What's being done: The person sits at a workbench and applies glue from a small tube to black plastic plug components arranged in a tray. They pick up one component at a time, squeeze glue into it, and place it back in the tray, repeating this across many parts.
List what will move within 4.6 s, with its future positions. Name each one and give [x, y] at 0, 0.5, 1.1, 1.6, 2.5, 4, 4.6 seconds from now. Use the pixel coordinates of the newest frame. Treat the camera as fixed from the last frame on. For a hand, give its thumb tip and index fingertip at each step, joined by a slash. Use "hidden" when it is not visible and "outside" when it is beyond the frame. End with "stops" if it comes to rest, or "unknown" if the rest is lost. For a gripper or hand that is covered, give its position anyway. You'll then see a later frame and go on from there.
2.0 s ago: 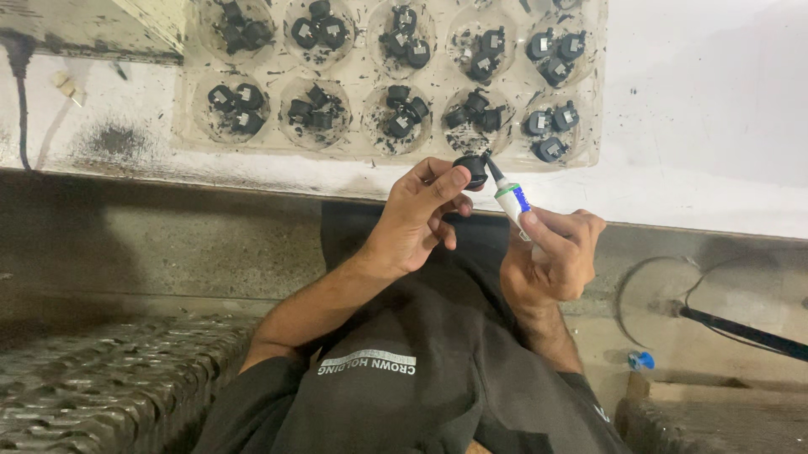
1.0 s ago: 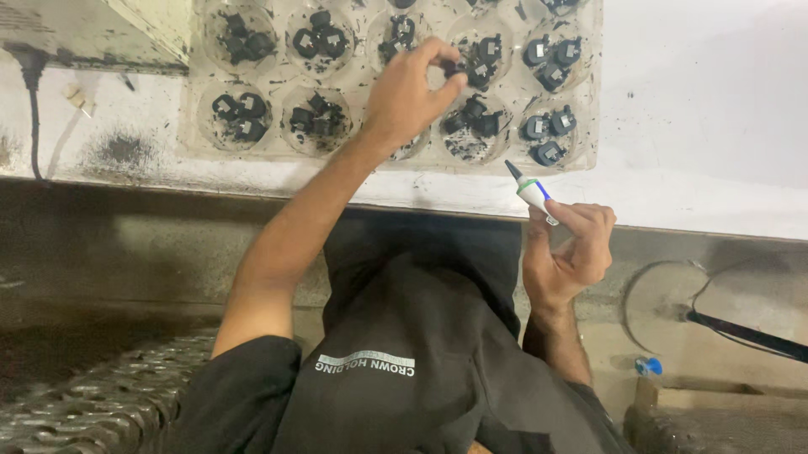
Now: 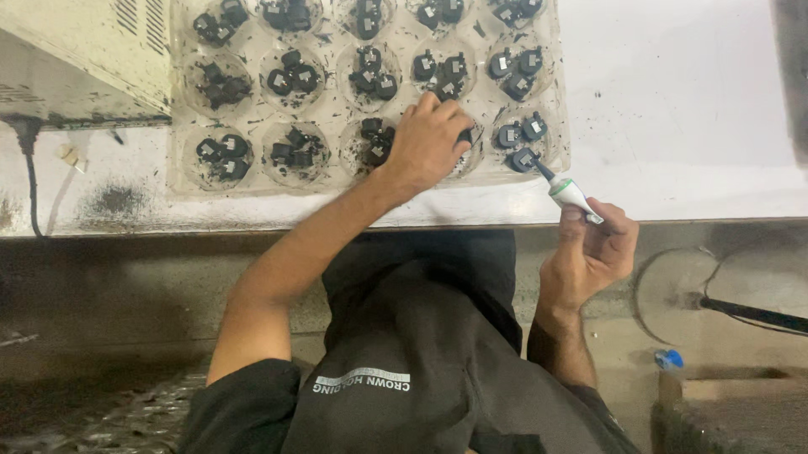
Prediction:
white glue tube with black nozzle: [568, 194] [576, 191] [540, 204] [499, 222] [495, 225] [490, 217] [483, 216]
black plastic plug component: [463, 136] [479, 153] [514, 240] [448, 174] [446, 176] [448, 193] [440, 188]
left hand: [467, 149]/[469, 127] [484, 173]/[474, 149] [500, 251]/[509, 217] [436, 193]/[447, 154] [435, 196]/[444, 157] [435, 196]/[444, 198] [428, 185]/[432, 190]
right hand: [576, 209]/[591, 201] [577, 209]/[605, 195] [540, 221]/[554, 219] [499, 234]/[515, 233] [502, 239]/[511, 237] [496, 230]/[502, 229] [493, 233]/[495, 227]

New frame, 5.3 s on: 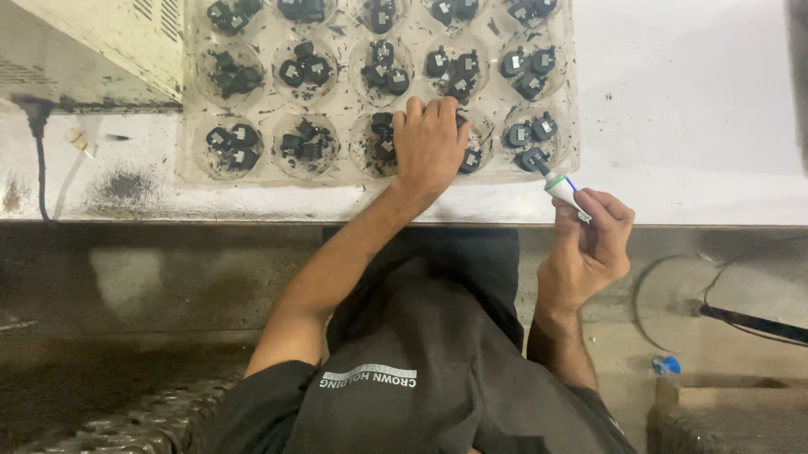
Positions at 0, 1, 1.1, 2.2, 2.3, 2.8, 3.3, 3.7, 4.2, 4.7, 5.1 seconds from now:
white glue tube with black nozzle: [563, 189] [548, 214] [539, 213] [493, 221] [493, 222] [494, 227] [508, 226] [497, 221] [495, 223] [492, 227] [552, 200]
black plastic plug component: hidden [527, 265] [519, 261] [447, 175] [448, 175] [448, 177] [452, 193] [453, 195] [452, 195] [445, 192] [438, 146]
left hand: [468, 128]/[453, 113] [513, 280]/[534, 252] [509, 273]/[529, 241] [439, 196]/[446, 157] [440, 196]/[447, 157] [437, 195]/[446, 159] [439, 198]/[443, 194] [442, 201]/[442, 193] [441, 200]/[443, 192] [426, 185]/[436, 201] [447, 157]/[438, 136]
right hand: [567, 208]/[578, 195] [554, 234]/[566, 229] [542, 229]/[555, 226] [499, 233]/[508, 234] [498, 235]/[507, 237] [499, 241]/[507, 243] [514, 236]/[523, 242] [500, 234]/[512, 237] [497, 234]/[510, 237] [498, 238]/[507, 238] [553, 214]/[567, 211]

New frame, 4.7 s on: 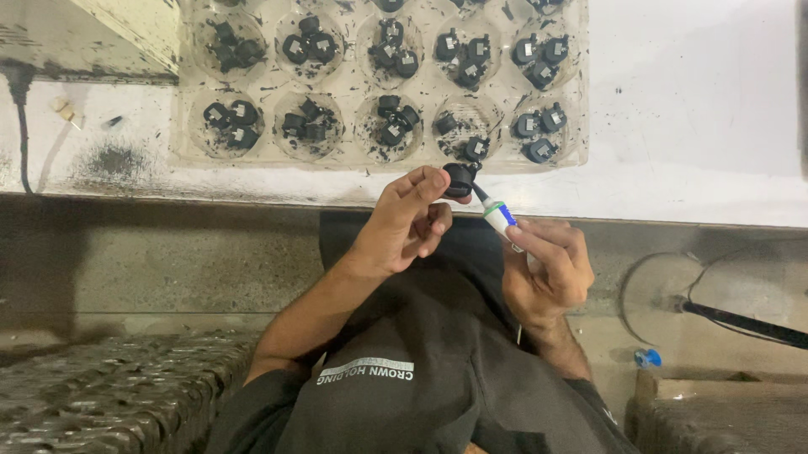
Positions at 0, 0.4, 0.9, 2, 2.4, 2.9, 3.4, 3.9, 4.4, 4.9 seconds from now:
white glue tube with black nozzle: [500, 218] [561, 193] [593, 197] [563, 208] [531, 225] [507, 218] [505, 217] [503, 219] [510, 213] [507, 211]
black plastic plug component: [457, 180] [448, 133] [477, 122] stops
black plastic plug component: [446, 122] hidden hidden [520, 229] [469, 173] [464, 164] [464, 164] [463, 166] [465, 182] [464, 182]
left hand: [435, 173]/[443, 189] [454, 145]/[446, 122] [467, 130]/[460, 112] [510, 251]/[522, 201] [453, 197]/[461, 154] [454, 191]/[457, 143] [454, 190]/[457, 143] [450, 187]/[457, 149] [449, 185]/[450, 185] [449, 188]/[451, 185]
right hand: [504, 229]/[515, 229] [560, 207]/[576, 205] [593, 209]/[610, 209] [567, 219]/[589, 222] [533, 231]/[552, 234] [516, 230]/[527, 226] [511, 228]/[523, 231] [514, 232]/[520, 233] [515, 223]/[529, 225] [515, 220]/[524, 224]

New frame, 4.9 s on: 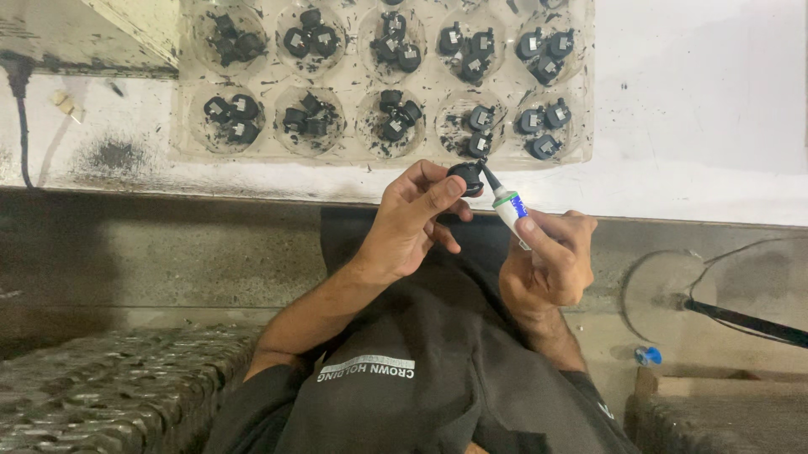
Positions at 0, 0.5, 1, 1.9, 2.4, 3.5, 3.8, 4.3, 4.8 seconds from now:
white glue tube with black nozzle: [510, 208] [505, 210] [503, 213] [632, 184] [626, 187] [563, 191] [561, 190] [509, 209] [506, 212]
black plastic plug component: [466, 179] [462, 178] [459, 178] [452, 141] [448, 123] stops
black plastic plug component: hidden hidden hidden hidden hidden hidden [512, 212] [464, 153] [465, 158]
left hand: [451, 184]/[453, 182] [447, 181]/[452, 183] [438, 175]/[444, 185] [450, 132]/[445, 120] outside [531, 233]/[523, 214] [496, 219]/[504, 193] [452, 176]/[461, 135] [452, 180]/[459, 138]
right hand: [517, 218]/[527, 222] [514, 221]/[523, 222] [512, 227]/[519, 227] [634, 202]/[652, 197] [628, 203]/[649, 198] [560, 211]/[579, 209] [556, 203]/[575, 203] [512, 226]/[525, 223] [514, 226]/[522, 225]

